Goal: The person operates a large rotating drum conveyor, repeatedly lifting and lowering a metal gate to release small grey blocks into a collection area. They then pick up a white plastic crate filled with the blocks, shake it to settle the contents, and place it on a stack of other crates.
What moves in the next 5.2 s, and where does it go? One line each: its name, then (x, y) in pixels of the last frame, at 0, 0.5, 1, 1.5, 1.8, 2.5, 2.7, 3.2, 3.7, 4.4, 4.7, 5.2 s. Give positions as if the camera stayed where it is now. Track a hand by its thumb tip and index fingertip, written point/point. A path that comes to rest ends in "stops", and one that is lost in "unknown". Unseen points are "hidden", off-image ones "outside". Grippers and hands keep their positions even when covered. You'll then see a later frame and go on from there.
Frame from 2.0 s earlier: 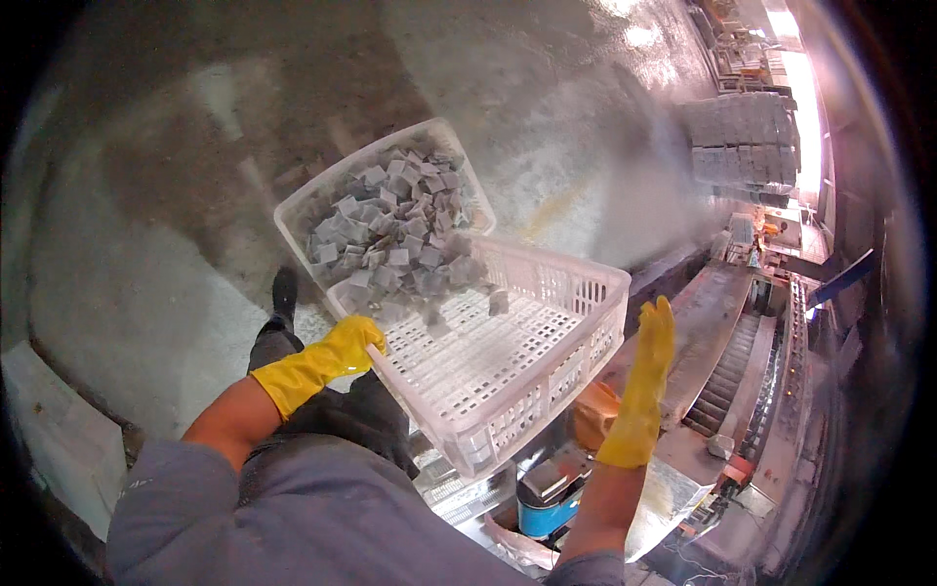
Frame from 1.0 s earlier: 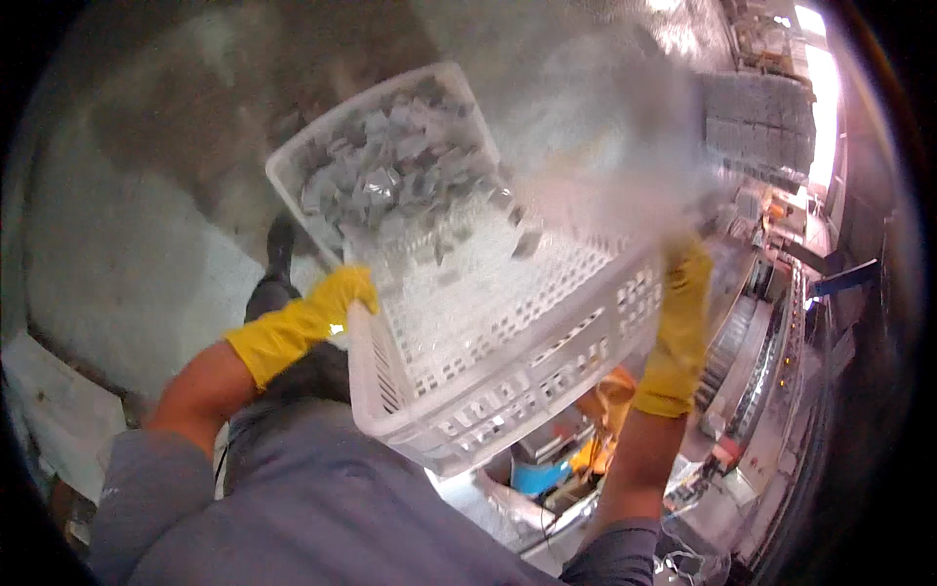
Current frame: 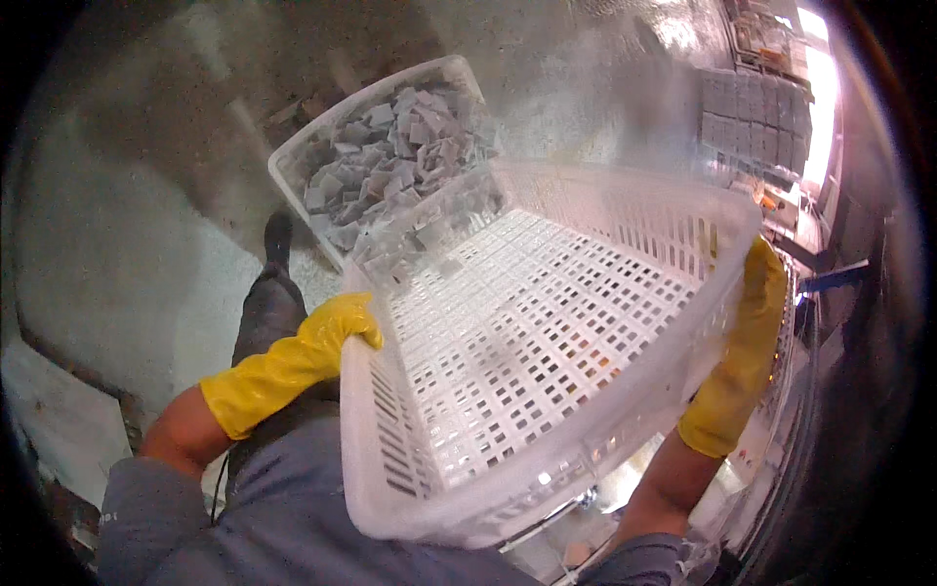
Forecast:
white perforated plastic crate: (534, 344) (494, 320) (486, 367) (438, 431) (438, 497) (456, 519) (439, 497) (441, 472) (438, 462) (455, 492) stops
left hand: (372, 346)/(375, 341) (372, 328)/(375, 324) (362, 341)/(368, 338) (413, 416)/(421, 412) (433, 480)/(436, 478) (435, 527)/(434, 527) (495, 494)/(504, 496) (513, 487)/(526, 489) (510, 489)/(522, 490) (515, 487)/(526, 491) (518, 485)/(527, 491) (512, 494)/(525, 497)
right hand: (734, 240)/(700, 213) (656, 233)/(649, 226) (633, 354)/(625, 334) (480, 500)/(478, 490) (367, 522)/(363, 513) (384, 497)/(381, 498) (396, 489)/(389, 483) (396, 471)/(391, 464) (396, 459)/(391, 453) (424, 490)/(408, 483) (383, 554)/(372, 557) (377, 580)/(381, 581)

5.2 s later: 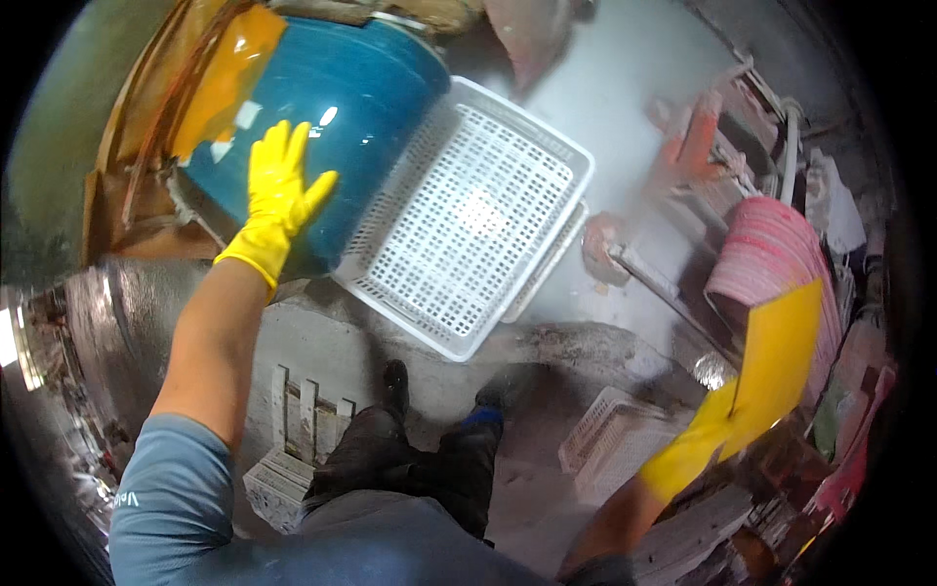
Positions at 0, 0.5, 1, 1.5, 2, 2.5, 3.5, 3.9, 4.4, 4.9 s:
flat yellow plastic board: (773, 359) (661, 425) (464, 208) (438, 197) hidden hidden hidden hidden hidden hidden
small grey square tile: hidden hidden hidden hidden hidden hidden hidden (271, 441) (271, 441) (270, 469)
left hand: (324, 177)/(302, 128) (288, 168)/(268, 130) (279, 182)/(254, 147) (281, 184)/(255, 145) (257, 180)/(240, 150) (308, 492)/(306, 491) (259, 476)/(272, 483) (247, 463)/(243, 467) (270, 492)/(281, 497) (265, 488)/(276, 494)
right hand: (746, 392)/(757, 377) (565, 458)/(560, 432) (425, 253)/(405, 253) (412, 249)/(389, 250) (256, 235)/(283, 197) (356, 130)/(385, 96) (131, 336)/(137, 330) (198, 449)/(203, 441) (257, 434)/(256, 429) (273, 421)/(272, 417)

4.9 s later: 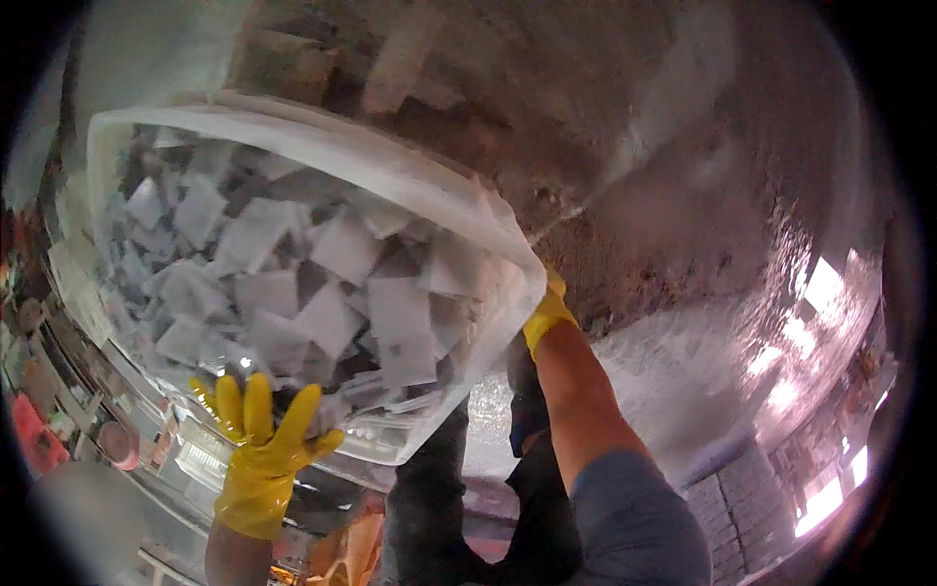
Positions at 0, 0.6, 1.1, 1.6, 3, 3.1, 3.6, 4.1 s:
small grey square tile: (483, 285) (352, 359) hidden hidden hidden hidden hidden hidden
left hand: (340, 432)/(308, 386) (356, 418)/(320, 383) (263, 369)/(187, 324) (171, 248)/(127, 219) (360, 369)/(283, 326) (358, 373)/(291, 331) (397, 401)/(332, 370) (315, 423)/(265, 394)
right hand: (514, 270)/(530, 263) (380, 365)/(358, 319) (189, 276)/(156, 207) (104, 176)/(121, 136) (328, 297)/(274, 265) (395, 293)/(344, 253) (288, 175)/(263, 84) (435, 265)/(389, 180)

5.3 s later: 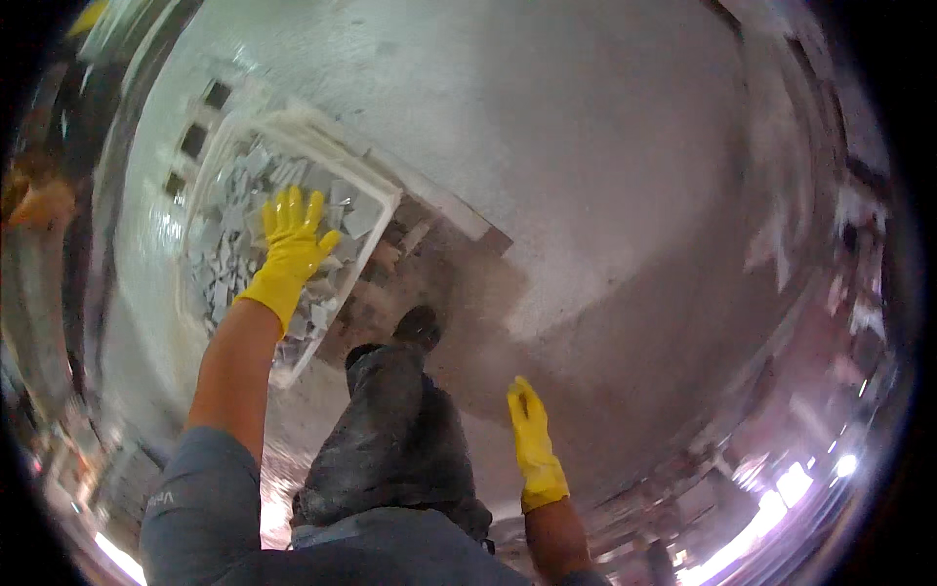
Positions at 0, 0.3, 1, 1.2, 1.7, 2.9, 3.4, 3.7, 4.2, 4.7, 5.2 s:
small grey square tile: hidden (377, 48) (377, 48) (368, 55) (345, 76) hidden hidden hidden hidden hidden hidden
small grey square tile: hidden hidden hidden hidden (224, 125) hidden (226, 152) hidden hidden hidden hidden
left hand: (333, 229)/(318, 186) (340, 250)/(324, 207) (272, 208)/(226, 209) (275, 201)/(226, 210) (286, 192)/(239, 195) (207, 252)/(194, 265) (217, 234)/(207, 260) (222, 227)/(211, 250) (218, 224)/(209, 245) (211, 223)/(190, 247) (224, 359)/(214, 372)
right hand: (512, 396)/(520, 379) (534, 299)/(540, 281) (429, 80)/(437, 64) (419, 74)/(426, 55) (338, 75)/(348, 71) (270, 131)/(271, 125) (228, 146)/(233, 138) (243, 172)/(231, 164) (243, 170)/(246, 162) (188, 278)/(187, 263) (228, 335)/(204, 349)

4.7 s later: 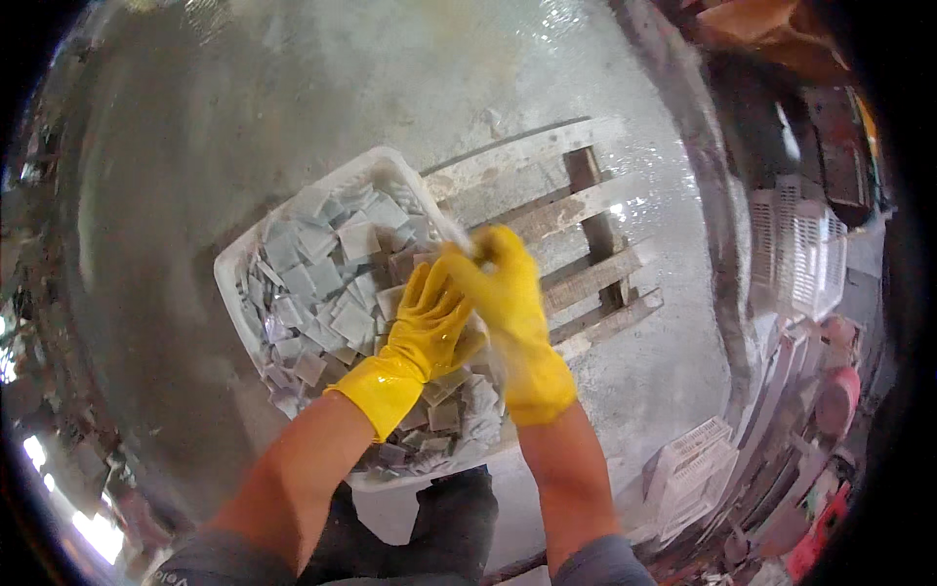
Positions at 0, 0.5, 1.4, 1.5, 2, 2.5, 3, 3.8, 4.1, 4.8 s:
left hand: (478, 338)/(482, 281) (302, 200)/(293, 160) (339, 388)/(312, 353) (342, 418)/(316, 379) (360, 414)/(326, 381) (221, 462)/(207, 434) (152, 481)/(153, 475) (88, 212)/(96, 206) outside unknown
right hand: (446, 254)/(470, 247) (328, 254)/(329, 195) (387, 424)/(363, 389) (401, 441)/(379, 405) (363, 404)/(362, 369) (386, 468)/(377, 433) (319, 467)/(351, 467) (111, 204)/(149, 173) (303, 54)/(330, 72) outside

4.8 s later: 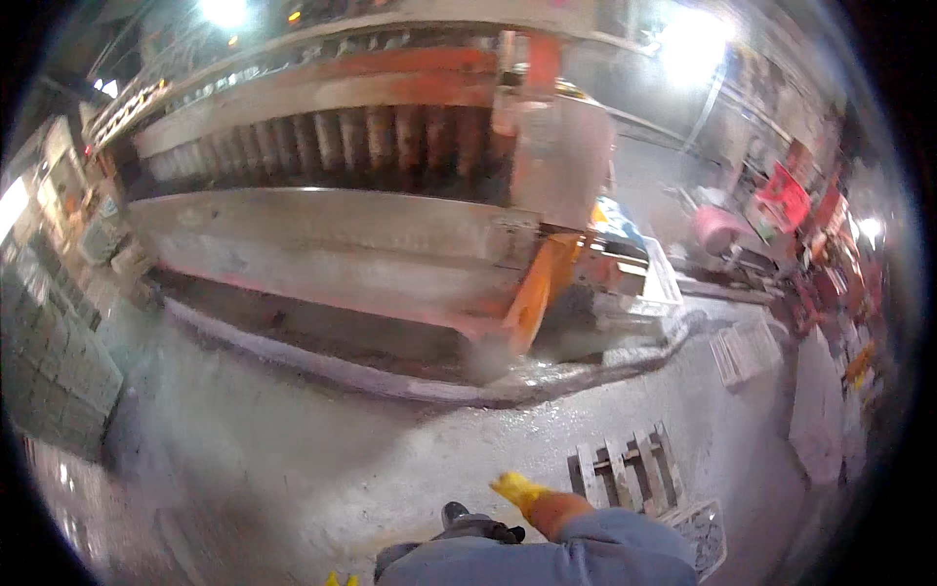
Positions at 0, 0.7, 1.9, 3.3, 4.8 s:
left hand: (359, 555)/(343, 546) (216, 434)/(210, 432) (134, 350)/(132, 356) (132, 245)/(132, 240) (146, 215)/(150, 218)
right hand: (487, 483)/(497, 484) (324, 295)/(338, 280) (233, 200)/(240, 205) (169, 208)/(175, 214) (173, 209)/(181, 212)

